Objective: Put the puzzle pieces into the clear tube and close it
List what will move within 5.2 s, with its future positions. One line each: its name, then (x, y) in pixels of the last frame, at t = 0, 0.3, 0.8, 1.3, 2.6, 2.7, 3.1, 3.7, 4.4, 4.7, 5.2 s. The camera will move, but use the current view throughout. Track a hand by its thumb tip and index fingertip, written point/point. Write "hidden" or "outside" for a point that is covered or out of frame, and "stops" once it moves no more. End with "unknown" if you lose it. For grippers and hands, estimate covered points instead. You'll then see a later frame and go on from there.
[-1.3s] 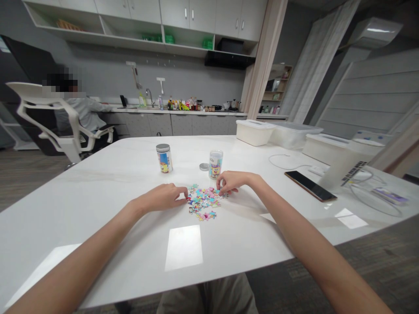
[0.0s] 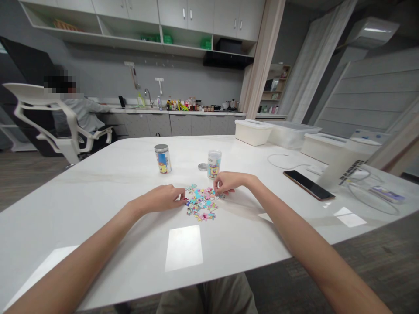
clear plastic tube with cartoon label: (214, 164) (214, 164) (214, 164) (214, 164) (212, 165) (212, 165) (212, 165) (194, 178) (212, 167) (208, 165) (201, 168)
colorful puzzle piece: (215, 190) (203, 189) (200, 165) (216, 152) hidden hidden hidden hidden hidden hidden hidden
colorful puzzle piece: hidden hidden hidden hidden hidden (188, 201) (188, 200) (191, 179) hidden hidden hidden
left hand: (186, 200)/(181, 203) (190, 193)/(183, 195) (191, 191)/(186, 187) (191, 192)/(186, 190) (190, 207)/(190, 203) (191, 205)/(193, 200) (191, 204)/(189, 201) (187, 179)/(187, 180) (185, 202)/(187, 197) (186, 202)/(187, 200) (185, 200)/(185, 200)
right hand: (218, 196)/(218, 195) (204, 193)/(202, 190) (201, 166)/(200, 167) (219, 154)/(217, 154) (213, 164)/(218, 154) (213, 164)/(218, 154) (212, 165)/(218, 155) (199, 185)/(192, 173) (212, 166)/(217, 150) (209, 169)/(211, 152) (208, 174)/(202, 160)

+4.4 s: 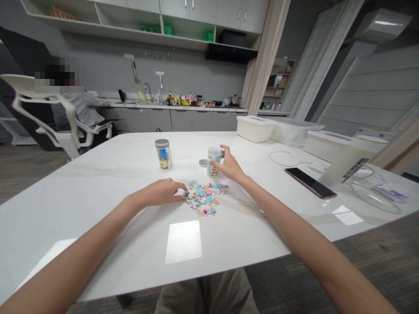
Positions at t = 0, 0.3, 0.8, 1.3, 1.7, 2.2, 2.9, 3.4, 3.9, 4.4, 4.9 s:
clear plastic tube with cartoon label: (214, 162) (211, 160) (205, 162) (196, 172) (198, 168) (210, 156) (212, 155) (211, 163) (209, 164) (194, 174) (198, 167)
colorful puzzle piece: (187, 194) (187, 195) (186, 193) (190, 175) hidden hidden hidden hidden hidden hidden hidden
colorful puzzle piece: hidden hidden hidden hidden hidden hidden (188, 205) (189, 204) (187, 203) (185, 171) hidden
left hand: (186, 198)/(187, 193) (187, 198)/(187, 196) (186, 195)/(185, 196) (188, 175)/(186, 177) (186, 173)/(187, 172) (189, 189)/(187, 190) (188, 193)/(185, 196) (187, 208)/(188, 203) (185, 208)/(182, 206) (186, 172)/(180, 173) (181, 167)/(180, 168)
right hand: (213, 162)/(218, 146) (210, 165)/(213, 147) (209, 170)/(204, 155) (200, 178)/(191, 165) (199, 175)/(196, 157) (213, 152)/(219, 145) (215, 150)/(224, 145) (209, 161)/(217, 151) (207, 163)/(213, 152) (197, 181)/(190, 168) (196, 169)/(201, 153)

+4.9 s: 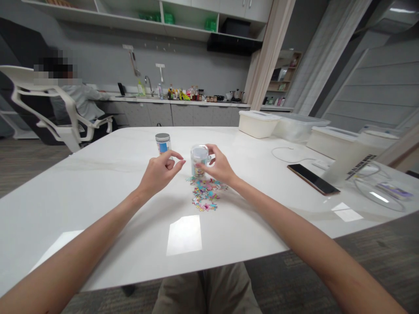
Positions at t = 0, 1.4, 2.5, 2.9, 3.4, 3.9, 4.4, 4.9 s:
clear plastic tube with cartoon label: (200, 160) (205, 162) (195, 170) (209, 153) (208, 153) (206, 162) stops
colorful puzzle piece: hidden (186, 186) (188, 165) hidden hidden hidden hidden hidden
colorful puzzle piece: hidden hidden hidden (191, 179) (190, 180) (188, 184) (186, 188) (191, 174)
left hand: (182, 162)/(180, 163) (185, 188)/(184, 186) (187, 166)/(184, 167) (188, 171)/(186, 176) (187, 184)/(190, 180) (186, 185)/(186, 185) (184, 189)/(183, 187) (188, 176)/(185, 171)
right hand: (197, 164)/(202, 148) (203, 163)/(208, 149) (195, 179)/(188, 163) (207, 150)/(216, 142) (207, 151)/(216, 142) (202, 161)/(209, 149) (205, 161)/(202, 161) (193, 174)/(192, 175)

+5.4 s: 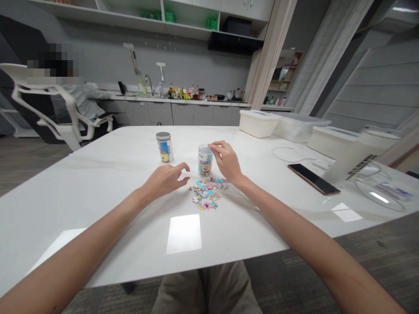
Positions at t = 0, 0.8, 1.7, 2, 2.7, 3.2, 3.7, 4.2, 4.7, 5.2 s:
clear plastic tube with cartoon label: (205, 160) (205, 160) (205, 160) (206, 161) (198, 158) (196, 163) (204, 163) (211, 157) stops
colorful puzzle piece: hidden (191, 188) (189, 187) (187, 192) (184, 157) (187, 164) hidden hidden hidden hidden
left hand: (186, 178)/(186, 172) (188, 181)/(188, 175) (185, 191)/(187, 188) (183, 193)/(185, 192) (179, 160)/(180, 161) (183, 167)/(185, 166) (189, 174)/(187, 175) (194, 196)/(198, 188) (194, 195)/(196, 194) (191, 194)/(193, 193)
right hand: (213, 148)/(206, 147) (209, 157)/(205, 151) (208, 157)/(205, 153) (208, 157)/(206, 153) (200, 166)/(196, 167) (198, 171)/(191, 173) (208, 156)/(205, 153) (215, 154)/(210, 146) (202, 188)/(195, 189) (205, 186)/(202, 187)

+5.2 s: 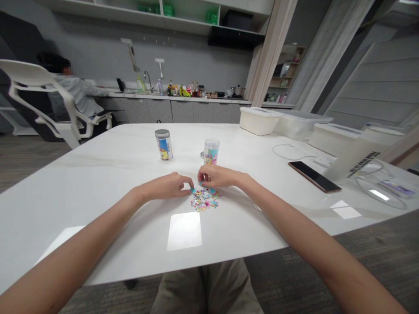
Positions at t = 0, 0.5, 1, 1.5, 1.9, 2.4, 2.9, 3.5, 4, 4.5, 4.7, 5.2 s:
clear plastic tube with cartoon label: (211, 154) (211, 154) (211, 154) (212, 154) (203, 158) (196, 164) (203, 158) (208, 157) (208, 157) (200, 160) (196, 159) (194, 163)
colorful puzzle piece: (200, 183) (213, 142) hidden hidden hidden hidden hidden hidden hidden hidden hidden hidden
colorful puzzle piece: (194, 191) (190, 191) (189, 193) (189, 193) (189, 161) (190, 164) hidden hidden hidden hidden hidden hidden
colorful puzzle piece: hidden hidden hidden hidden hidden hidden hidden (199, 194) (197, 193) (192, 165) stops
left hand: (191, 192)/(193, 191) (186, 195)/(190, 190) (184, 196)/(187, 194) (184, 195)/(187, 194) (185, 163)/(186, 164) (187, 165)/(190, 166) (186, 165)/(186, 159) (200, 197)/(201, 196) (198, 195)/(195, 194) (192, 164)/(186, 166) stops
right hand: (205, 184)/(201, 185) (217, 143)/(214, 144) (217, 147)/(211, 145) (216, 149)/(214, 142) (205, 160)/(204, 153) (200, 170)/(195, 168) (206, 154)/(211, 148) (209, 155)/(211, 146) (209, 155)/(210, 146) (202, 164)/(200, 151) (199, 169)/(193, 157) (198, 172)/(190, 162)

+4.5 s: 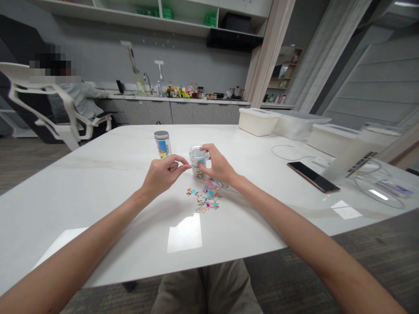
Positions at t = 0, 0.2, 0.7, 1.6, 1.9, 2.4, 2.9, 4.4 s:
clear plastic tube with cartoon label: (199, 161) (195, 161) (193, 164) (204, 160) (209, 159) (207, 159) (199, 158) (217, 157)
colorful puzzle piece: hidden hidden hidden (192, 192) (194, 192) (192, 197) (193, 167) hidden
left hand: (190, 165)/(185, 167) (189, 163)/(186, 165) (190, 165)/(188, 167) (195, 180)/(192, 181) (192, 195)/(194, 193) (191, 195)/(189, 196) (190, 173)/(192, 170) (195, 194)/(196, 184)
right hand: (201, 165)/(199, 152) (198, 170)/(192, 158) (197, 173)/(189, 163) (205, 158)/(208, 149) (209, 156)/(211, 147) (206, 158)/(206, 148) (199, 165)/(198, 153) (217, 153)/(219, 142)

